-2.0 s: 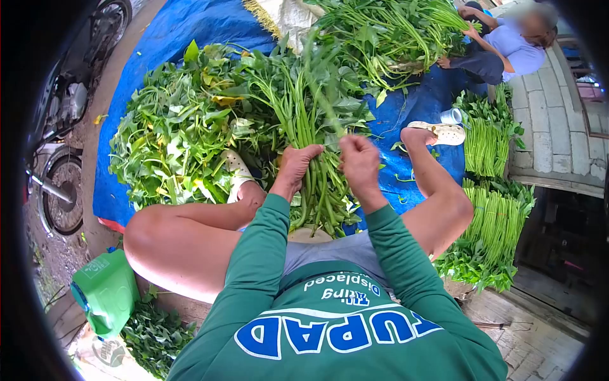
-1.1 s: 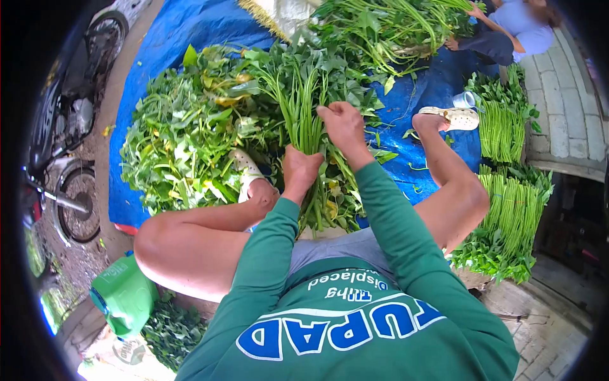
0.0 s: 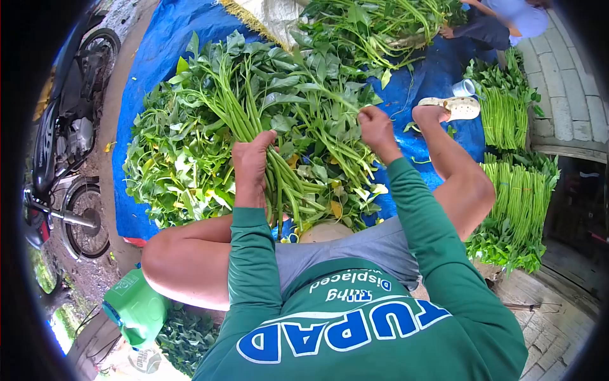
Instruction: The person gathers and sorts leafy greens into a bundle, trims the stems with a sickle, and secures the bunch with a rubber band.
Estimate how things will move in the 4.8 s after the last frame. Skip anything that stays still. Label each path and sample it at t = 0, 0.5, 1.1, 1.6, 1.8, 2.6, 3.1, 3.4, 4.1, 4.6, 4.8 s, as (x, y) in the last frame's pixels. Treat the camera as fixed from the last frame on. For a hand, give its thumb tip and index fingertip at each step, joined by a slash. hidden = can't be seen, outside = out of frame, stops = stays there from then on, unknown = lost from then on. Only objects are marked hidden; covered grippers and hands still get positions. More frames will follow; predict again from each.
bunch of leafy green stems: (247, 126) (259, 123) (290, 114) (289, 113) (269, 116) (231, 114) (252, 117) (280, 118) (305, 147) (294, 130) (297, 130)
single leafy green stem: (343, 103) (383, 108) hidden hidden hidden hidden hidden hidden hidden hidden hidden
single leafy green stem: hidden hidden hidden hidden hidden (338, 138) (376, 105) (383, 80) hidden hidden hidden
left hand: (272, 130)/(272, 137) (286, 130)/(286, 138) (316, 129)/(311, 122) (314, 130)/(314, 127) (294, 129)/(292, 126) (251, 115)/(255, 121) (274, 122)/(277, 130) (303, 127)/(305, 134) (317, 151)/(315, 152) (308, 143)/(308, 148) (308, 142)/(310, 146)
right hand: (360, 116)/(361, 114) (390, 120)/(386, 121) (324, 151)/(322, 153) (325, 125)/(323, 127) (325, 143)/(317, 143) (344, 133)/(347, 129) (379, 118)/(375, 115) (383, 110)/(383, 98) (327, 166)/(328, 165) (331, 148)/(333, 147) (328, 139)/(328, 137)

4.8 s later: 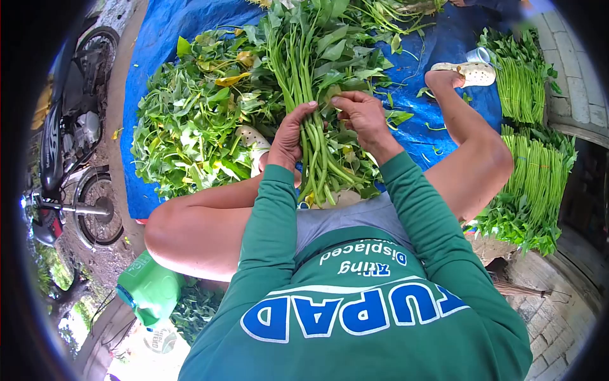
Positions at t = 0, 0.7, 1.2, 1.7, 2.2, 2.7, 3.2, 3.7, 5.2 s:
bunch of leafy green stems: (301, 92) (222, 84) (236, 80) (239, 80) (296, 84) (311, 104) (292, 100) (257, 87) (306, 104)
single leafy green stem: hidden (344, 107) (355, 90) (378, 52) (373, 15) hidden hidden hidden hidden
single leafy green stem: hidden hidden hidden hidden hidden hidden (361, 97) (376, 71) hidden
left hand: (313, 103)/(316, 108) (242, 78)/(246, 84) (256, 80)/(259, 86) (260, 82)/(263, 89) (314, 92)/(317, 99) (325, 110)/(330, 115) (312, 109)/(308, 110) (281, 91)/(279, 95) (329, 117)/(330, 120)
right hand: (334, 99)/(334, 98) (353, 116)/(353, 111) (351, 94)/(356, 92) (382, 61)/(383, 60) (389, 36)/(386, 24) (336, 124)/(339, 122) (363, 99)/(361, 97) (376, 81)/(376, 83) (331, 135)/(331, 132)

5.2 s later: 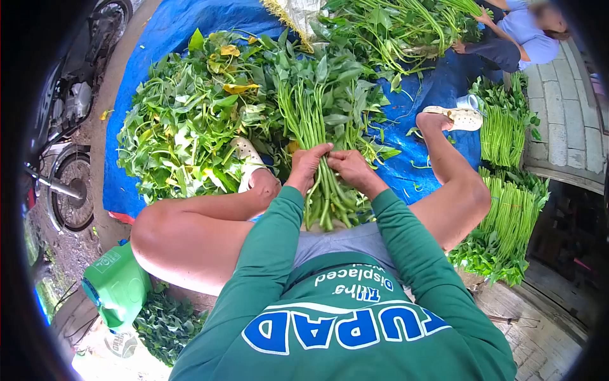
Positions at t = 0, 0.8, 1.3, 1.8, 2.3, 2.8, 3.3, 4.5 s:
bunch of leafy green stems: (310, 129) (266, 96) (283, 101) (298, 107) (302, 125) (310, 126) (309, 129) (317, 107)
single leafy green stem: hidden (350, 132) (404, 113) (419, 90) (338, 116) (342, 109) hidden hidden
left hand: (331, 145)/(330, 148) (291, 107)/(288, 110) (305, 112)/(304, 116) (321, 119)/(321, 122) (323, 134)/(325, 136) (331, 139)/(329, 139) (323, 140)/(312, 139) (335, 140)/(326, 127)
right hand: (328, 162)/(328, 159) (347, 139)/(353, 140) (406, 119)/(403, 117) (415, 129)/(418, 123) (349, 144)/(346, 143) (356, 136)/(358, 133) (328, 161)/(326, 163) (351, 85)/(350, 79)

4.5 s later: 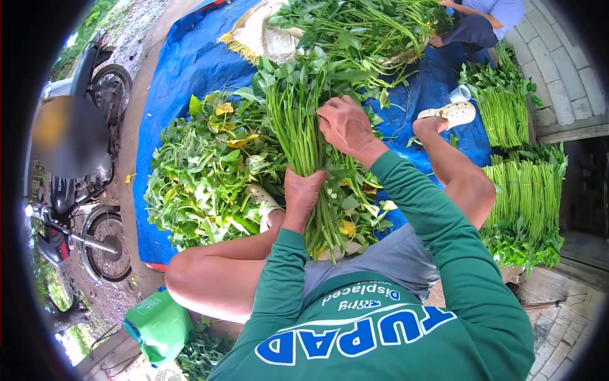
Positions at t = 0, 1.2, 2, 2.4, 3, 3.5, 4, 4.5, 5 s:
bunch of leafy green stems: (302, 148) (312, 150) (307, 150) (233, 148) (250, 146) (256, 144) (273, 145) (303, 160) (301, 159)
single leafy green stem: hidden hidden hidden hidden (351, 148) (362, 130) (379, 89) hidden hidden
left hand: (324, 173)/(315, 163) (325, 180)/(312, 170) (323, 172)/(307, 161) (253, 154)/(243, 152) (270, 149)/(267, 149) (278, 151)/(275, 150) (295, 155)/(291, 151) (318, 169)/(323, 169) (320, 170)/(319, 170)
right hand: (324, 120)/(322, 115) (377, 94)/(374, 90) (338, 81)/(346, 84) (348, 102)/(348, 107) (354, 159)/(355, 159) (361, 133)/(363, 130) (384, 107)/(387, 96) (328, 181)/(327, 173) (325, 175)/(328, 171)

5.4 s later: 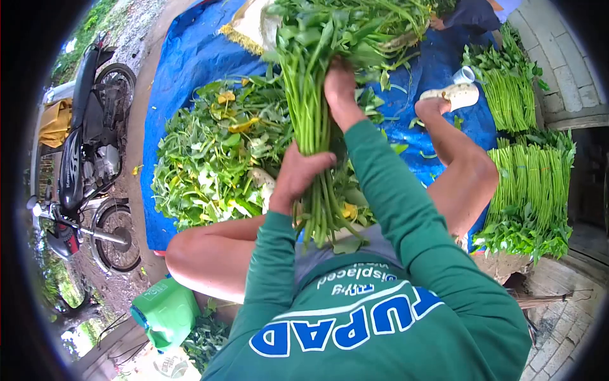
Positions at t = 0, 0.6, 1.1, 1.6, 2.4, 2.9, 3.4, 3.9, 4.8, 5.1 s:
bunch of leafy green stems: (312, 119) (222, 103) (221, 118) (194, 130) (203, 130) (170, 144) (196, 130) (213, 130) (242, 129) (258, 126)
single leafy green stem: hidden hidden hidden hidden hidden hidden (355, 140) (359, 103) (379, 94) (382, 60)
left hand: (332, 158)/(323, 140) (235, 112)/(246, 107) (231, 125)/(241, 116) (203, 122)/(213, 115) (216, 125)/(221, 124) (172, 129)/(178, 129) (205, 123)/(213, 125) (231, 127)/(235, 128) (259, 132)/(260, 133) (282, 132)/(283, 131)
right hand: (335, 53)/(333, 57) (326, 142)/(321, 134) (279, 217)/(283, 208) (336, 188)/(337, 182) (287, 178)/(285, 174) (317, 209)/(319, 201) (353, 148)/(354, 150) (368, 120)/(364, 116) (400, 110)/(397, 99) (396, 92)/(399, 81)

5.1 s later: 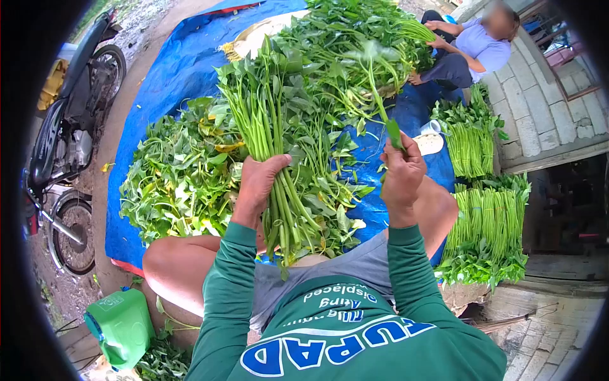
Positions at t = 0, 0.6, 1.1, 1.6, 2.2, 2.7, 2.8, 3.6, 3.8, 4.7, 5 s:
bunch of leafy green stems: (265, 148) (282, 126) (266, 107) (268, 47) (394, 69) (390, 167) (389, 178) (348, 226) (346, 239) (347, 241) (354, 240)
left hand: (288, 158)/(286, 157) (313, 150)/(303, 129) (302, 141)/(288, 116) (224, 82)/(229, 46) (356, 79)/(361, 56) (362, 169)/(373, 150) (357, 175)/(362, 162) (335, 267)/(335, 231) (311, 239)/(294, 214) (315, 250)/(319, 232) (318, 238)/(318, 226)
right hand: (389, 139)/(393, 130) (319, 159)/(315, 152) (328, 198)/(333, 184) (377, 243)/(371, 212) (439, 186)/(430, 169) (416, 126)/(403, 124) (390, 139)/(388, 141) (352, 245)/(359, 217) (354, 260)/(359, 239) (337, 242)/(333, 226) (344, 240)/(342, 234)

